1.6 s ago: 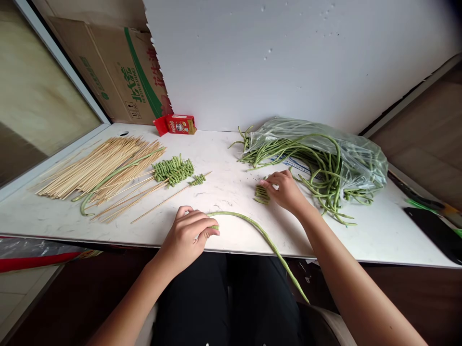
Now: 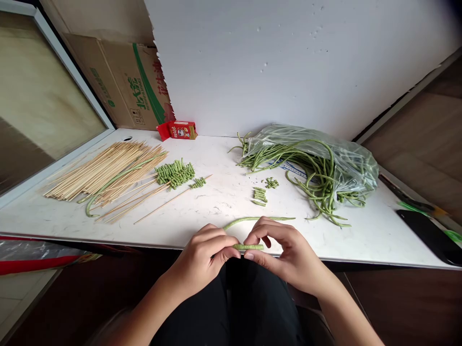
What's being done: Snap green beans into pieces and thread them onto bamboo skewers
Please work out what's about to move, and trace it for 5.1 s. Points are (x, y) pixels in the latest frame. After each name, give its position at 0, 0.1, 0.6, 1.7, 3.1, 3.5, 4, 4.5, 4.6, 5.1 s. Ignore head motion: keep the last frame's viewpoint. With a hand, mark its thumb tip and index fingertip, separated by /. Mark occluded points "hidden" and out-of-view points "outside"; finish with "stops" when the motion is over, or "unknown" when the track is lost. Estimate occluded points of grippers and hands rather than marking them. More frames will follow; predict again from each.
long green bean: (232, 224) (231, 225) (217, 224) (199, 218) (208, 215) stops
short green bean piece: hidden hidden hidden hidden hidden (260, 245) (263, 207) (263, 213) stops
left hand: (238, 250)/(239, 251) (238, 251)/(239, 254) (238, 252)/(236, 263) (196, 215)/(200, 215) (231, 246)/(234, 258) (226, 245)/(231, 258) (222, 234)/(238, 228) (230, 239)/(237, 227) (232, 241)/(237, 227) (233, 239)/(235, 236)
right hand: (248, 254)/(248, 248) (247, 254)/(247, 248) (244, 246)/(245, 255) (263, 207)/(262, 205) (237, 247)/(239, 254) (261, 244)/(259, 247) (264, 211)/(260, 208) (241, 239)/(237, 230) (237, 245)/(233, 237) (240, 241)/(236, 237)

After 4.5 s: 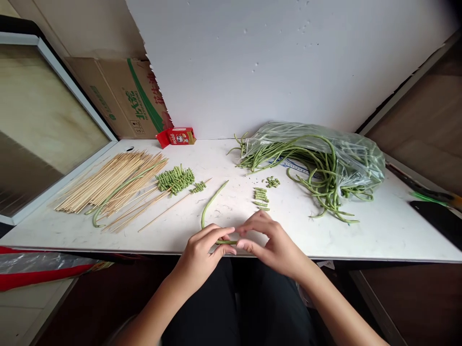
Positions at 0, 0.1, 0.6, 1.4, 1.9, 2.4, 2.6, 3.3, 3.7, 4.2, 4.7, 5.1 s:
long green bean: (204, 217) (204, 219) (205, 218) (209, 218) (214, 230) (212, 225) (210, 225) (209, 225) (209, 226) (209, 221) (204, 220) (202, 226)
short green bean piece: hidden hidden hidden hidden (254, 260) (269, 213) (265, 216) stops
left hand: (231, 242)/(236, 229) (232, 244)/(237, 230) (233, 243)/(235, 239) (234, 247)/(232, 260) (245, 265)/(245, 277) (240, 258)/(240, 267) (241, 260)/(240, 265) (243, 262)/(243, 254) (243, 263)/(238, 244) (238, 247)/(240, 248) (239, 246)/(238, 247) (240, 249)/(241, 257)
right hand: (241, 242)/(237, 233) (237, 249)/(233, 241) (240, 244)/(236, 240) (242, 248)/(240, 258) (257, 264)/(251, 273) (266, 218)/(265, 214) (258, 220)/(259, 211) (260, 214)/(258, 213) (236, 262)/(239, 258) (242, 254)/(243, 249) (242, 248)/(241, 245) (242, 253)/(244, 254)

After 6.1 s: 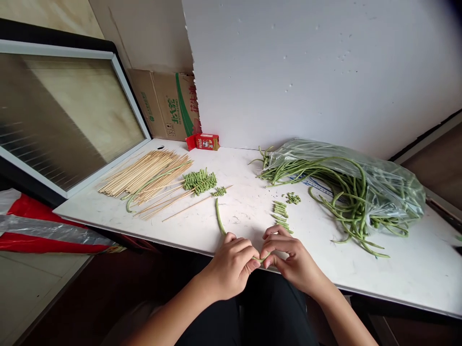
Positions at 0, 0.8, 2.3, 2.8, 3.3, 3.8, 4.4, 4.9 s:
long green bean: (223, 231) (225, 230) (234, 230) (234, 230) (234, 230) (226, 223) (231, 233) (230, 235)
short green bean piece: hidden hidden (307, 223) (307, 224) (303, 225) (300, 225) stops
left hand: (257, 259)/(255, 266) (259, 263)/(258, 276) unknown
right hand: (260, 257)/(263, 266) (261, 265)/(266, 273) (300, 220)/(300, 220) (301, 220)/(299, 220) (297, 222)/(295, 221) (270, 241)/(267, 233) (264, 245)/(263, 245) (263, 248)/(263, 257)

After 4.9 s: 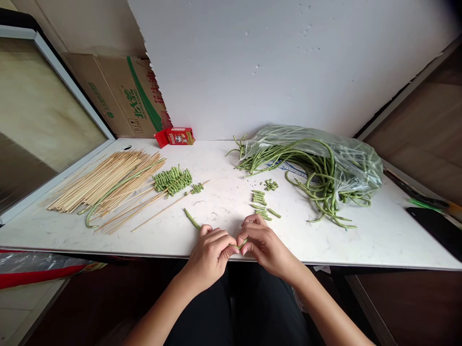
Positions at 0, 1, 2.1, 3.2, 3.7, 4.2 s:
long green bean: (206, 234) (209, 238) (201, 243) (197, 244) (196, 243) (183, 238)
left hand: (239, 246)/(234, 253) (233, 249)/(235, 261) (231, 240)/(233, 245) (232, 248)/(234, 261) (231, 247)/(235, 259) (214, 238)/(224, 247)
right hand: (240, 242)/(241, 251) (239, 251)/(242, 260) (242, 240)/(234, 242) (250, 245)/(239, 258) (247, 243)/(240, 256) (274, 216)/(270, 220)

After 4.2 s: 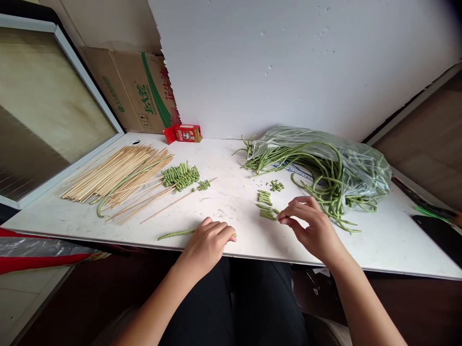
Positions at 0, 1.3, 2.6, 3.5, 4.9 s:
long green bean: (191, 232) (216, 237) (217, 235) (215, 233) (232, 184)
short green bean piece: (282, 218) (284, 208) stops
left hand: (221, 234)/(231, 242) (233, 232)/(239, 228) (235, 234)/(237, 240) (230, 235)/(236, 250) (251, 187)/(260, 183)
right hand: (280, 215)/(276, 219) (245, 234)/(240, 229) (248, 232)/(241, 236) (250, 236)/(242, 245) (277, 200)/(276, 199)

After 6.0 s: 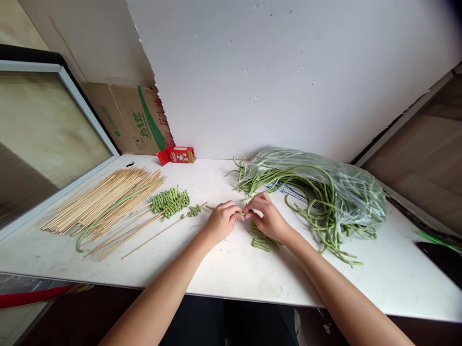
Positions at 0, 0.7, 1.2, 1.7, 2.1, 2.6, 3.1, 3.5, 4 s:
long green bean: (225, 211) (227, 214) (228, 213) (221, 210) (223, 211) (233, 213) (236, 214) (241, 216) (242, 218)
left hand: (240, 213)/(243, 217) (235, 219)/(242, 226) (239, 221)/(245, 228) (234, 214)/(243, 217) (231, 212)/(245, 209) (240, 215)/(240, 213) (242, 218)/(241, 212) (244, 217)/(245, 221) (248, 220)/(246, 227)
right hand: (249, 211)/(242, 213) (250, 215)/(246, 222) (251, 218)/(248, 225) (255, 208)/(254, 208) (255, 208)/(257, 215) (252, 210)/(251, 210) (244, 215)/(242, 214) (250, 213)/(244, 218) (246, 217)/(246, 223)

